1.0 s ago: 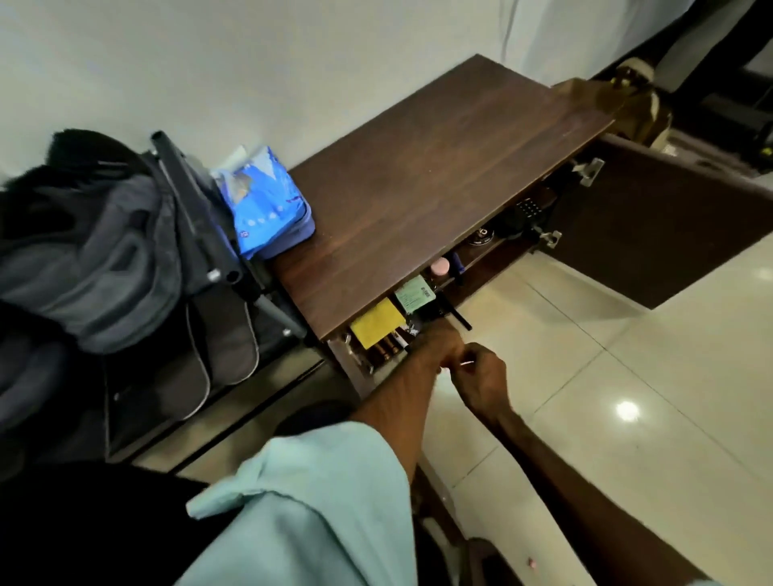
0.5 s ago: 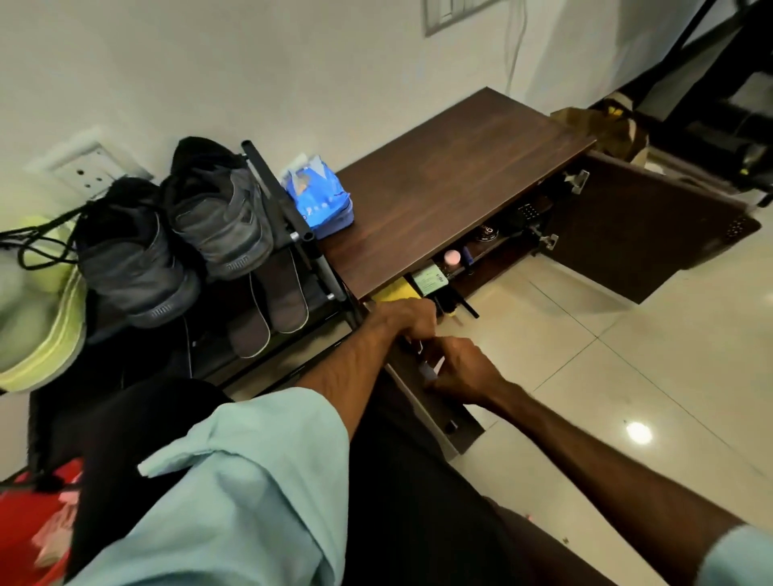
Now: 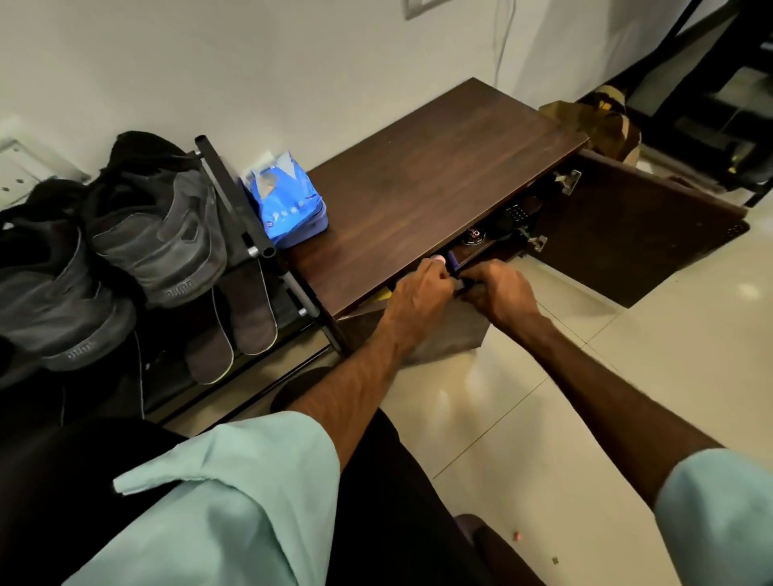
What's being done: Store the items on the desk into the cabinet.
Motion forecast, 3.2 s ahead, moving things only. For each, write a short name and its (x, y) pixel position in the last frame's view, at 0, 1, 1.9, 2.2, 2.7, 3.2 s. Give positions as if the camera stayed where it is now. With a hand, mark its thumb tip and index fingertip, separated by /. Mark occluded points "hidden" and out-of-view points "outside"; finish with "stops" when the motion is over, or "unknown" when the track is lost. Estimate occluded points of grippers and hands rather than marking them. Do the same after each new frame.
dark brown cabinet door (left-hinged): (425, 332) (395, 307) (405, 293) (408, 293) (402, 311) (402, 311)
dark brown cabinet door (right-hinged): (632, 230) (632, 230) (618, 238) (545, 247) (510, 231) (518, 262)
left hand: (449, 290)/(451, 279) (474, 276)/(479, 260) (520, 230)/(530, 226) (550, 225)/(548, 216) (443, 210)/(458, 193) (59, 177)/(74, 139)
right hand: (465, 292)/(462, 278) (587, 217)/(598, 193) (645, 214)/(670, 193) (549, 216)/(561, 233) (489, 211)/(491, 215) (189, 203)/(204, 213)

